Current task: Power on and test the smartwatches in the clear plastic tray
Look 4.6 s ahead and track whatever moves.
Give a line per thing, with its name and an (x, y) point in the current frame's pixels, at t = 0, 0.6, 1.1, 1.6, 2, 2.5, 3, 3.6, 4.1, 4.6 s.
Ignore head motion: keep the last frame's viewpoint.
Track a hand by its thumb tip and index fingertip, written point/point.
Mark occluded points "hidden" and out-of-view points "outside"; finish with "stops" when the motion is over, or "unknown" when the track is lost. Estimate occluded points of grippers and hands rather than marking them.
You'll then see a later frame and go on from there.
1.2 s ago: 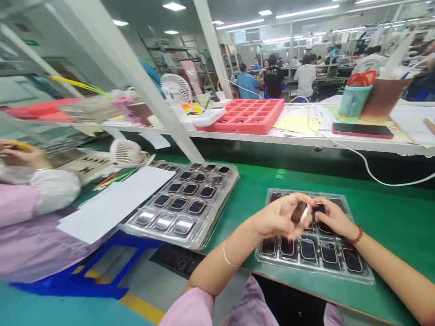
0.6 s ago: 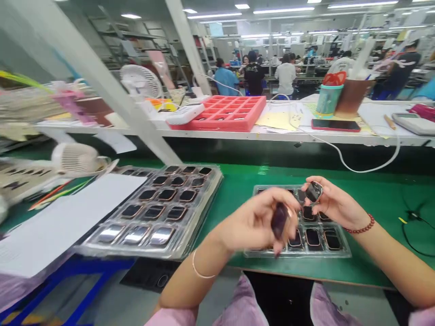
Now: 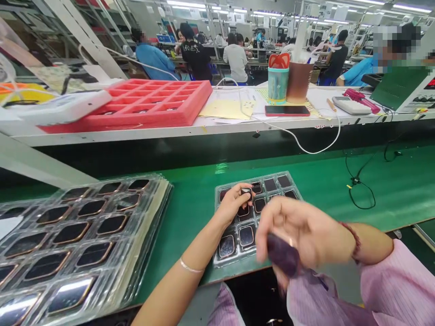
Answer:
rose-gold square smartwatch: (247, 195) (249, 193) (241, 196) (229, 199) (248, 189) (247, 192) (250, 186) (253, 188) (254, 187) (250, 189)
rose-gold square smartwatch: (283, 254) (268, 187) (267, 185) (266, 182) (265, 180) (265, 184) (265, 181) (261, 187) stops
right hand: (297, 247)/(255, 227) (268, 190)/(261, 181) unknown

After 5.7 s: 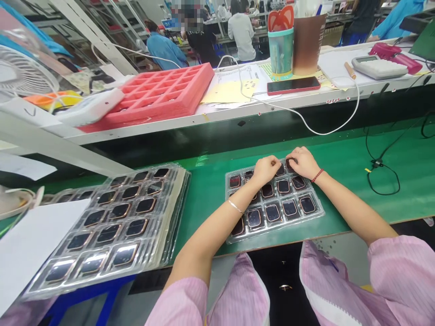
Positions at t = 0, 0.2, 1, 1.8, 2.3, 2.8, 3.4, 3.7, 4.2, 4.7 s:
rose-gold square smartwatch: (233, 194) (233, 195) (235, 201) (251, 179) (255, 182) (254, 185) (254, 184) (252, 184) stops
rose-gold square smartwatch: (252, 195) (252, 195) (251, 196) (267, 176) stops
left hand: (279, 164)/(279, 166) (270, 169)/(273, 167) (240, 204)/(238, 201) (247, 179)/(255, 169) (255, 187)/(259, 174) (256, 182)/(259, 179) (257, 185)/(257, 179) stops
right hand: (289, 160)/(285, 160) (289, 162)/(284, 159) (253, 198)/(256, 194) (268, 178)/(261, 170) (268, 180)/(261, 171) (266, 176)/(264, 178) (265, 179)/(264, 176) (264, 180)/(264, 177) (265, 181)/(264, 177) (267, 184)/(262, 175)

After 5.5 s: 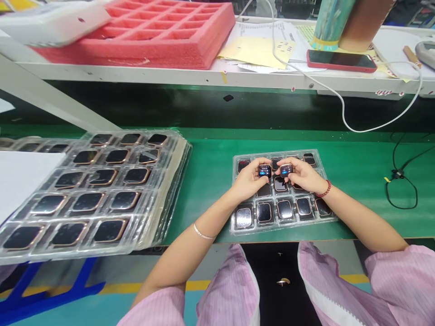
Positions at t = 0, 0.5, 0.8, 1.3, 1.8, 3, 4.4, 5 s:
right hand: (286, 177)/(277, 166) (286, 167)/(279, 166) (286, 177)/(279, 163) (285, 173)/(278, 167) (285, 173)/(278, 167) (286, 177)/(277, 166) stops

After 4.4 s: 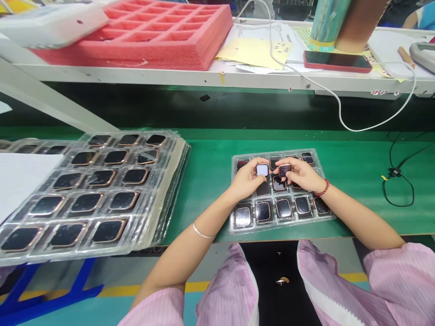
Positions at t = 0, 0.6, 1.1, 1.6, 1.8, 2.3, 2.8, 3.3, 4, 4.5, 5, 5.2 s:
left hand: (265, 179)/(269, 163) (266, 179)/(270, 163) (261, 181)/(269, 159) (266, 178)/(270, 160) (267, 177)/(269, 160) (269, 177)/(270, 162) (271, 174)/(269, 167) (269, 166)/(269, 169) (267, 171)/(270, 159) (270, 175)/(271, 161) stops

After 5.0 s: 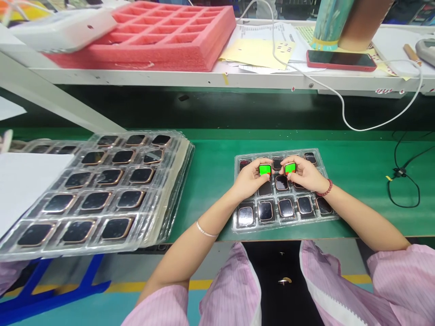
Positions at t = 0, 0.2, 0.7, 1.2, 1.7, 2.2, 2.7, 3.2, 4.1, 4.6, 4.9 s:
rose-gold square smartwatch: (264, 169) (265, 170) (265, 168) (264, 169) (264, 169) (260, 157) (257, 159) (265, 163) (266, 167) stops
rose-gold square smartwatch: (290, 168) (291, 167) (290, 167) (291, 168) (288, 167) (293, 161) (297, 156) (290, 161) (290, 165) stops
left hand: (273, 177)/(273, 163) (272, 178)/(273, 163) (269, 179)/(272, 160) (271, 176)/(271, 165) (270, 178)/(272, 164) (261, 161)/(266, 154) (251, 148)/(268, 160) (272, 174)/(269, 155) (271, 173)/(273, 158) stops
right hand: (286, 177)/(283, 166) (287, 177)/(283, 165) (287, 175)/(282, 164) (289, 176)/(282, 164) (289, 175)/(279, 161) (295, 168)/(286, 152) (301, 146)/(286, 162) (289, 171)/(283, 154) (286, 172)/(282, 161) stops

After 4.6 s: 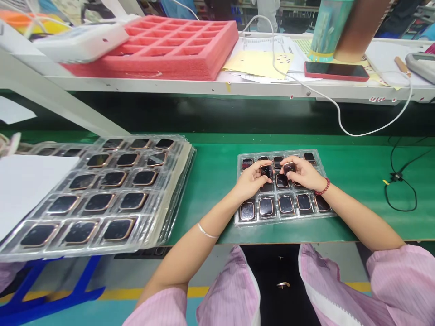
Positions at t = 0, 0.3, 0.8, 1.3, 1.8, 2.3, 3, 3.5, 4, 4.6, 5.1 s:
rose-gold square smartwatch: (266, 171) (265, 172) (266, 172) (265, 174) (266, 173) (267, 172) (303, 305) (264, 160) (268, 170) (270, 174) (234, 215)
rose-gold square smartwatch: (290, 168) (290, 168) (290, 168) (289, 170) (289, 169) (290, 169) (290, 169) (321, 227) (341, 291) (290, 173) (365, 202)
left hand: (269, 180)/(272, 163) (270, 177)/(272, 164) (270, 178)/(272, 165) (270, 174)/(272, 167) (269, 178)/(273, 166) (268, 180)/(272, 165) outside/(330, 300) (272, 184)/(272, 155) (275, 175)/(273, 164) (274, 178)/(276, 168) (251, 218)/(263, 176)
right hand: (286, 176)/(281, 165) (286, 175)/(282, 166) (286, 176)/(281, 166) (286, 176)/(281, 167) (286, 176)/(281, 167) (286, 176)/(281, 167) (286, 171)/(281, 164) (348, 228)/(302, 206) (382, 287)/(298, 233) (288, 179)/(282, 167) (337, 208)/(316, 178)

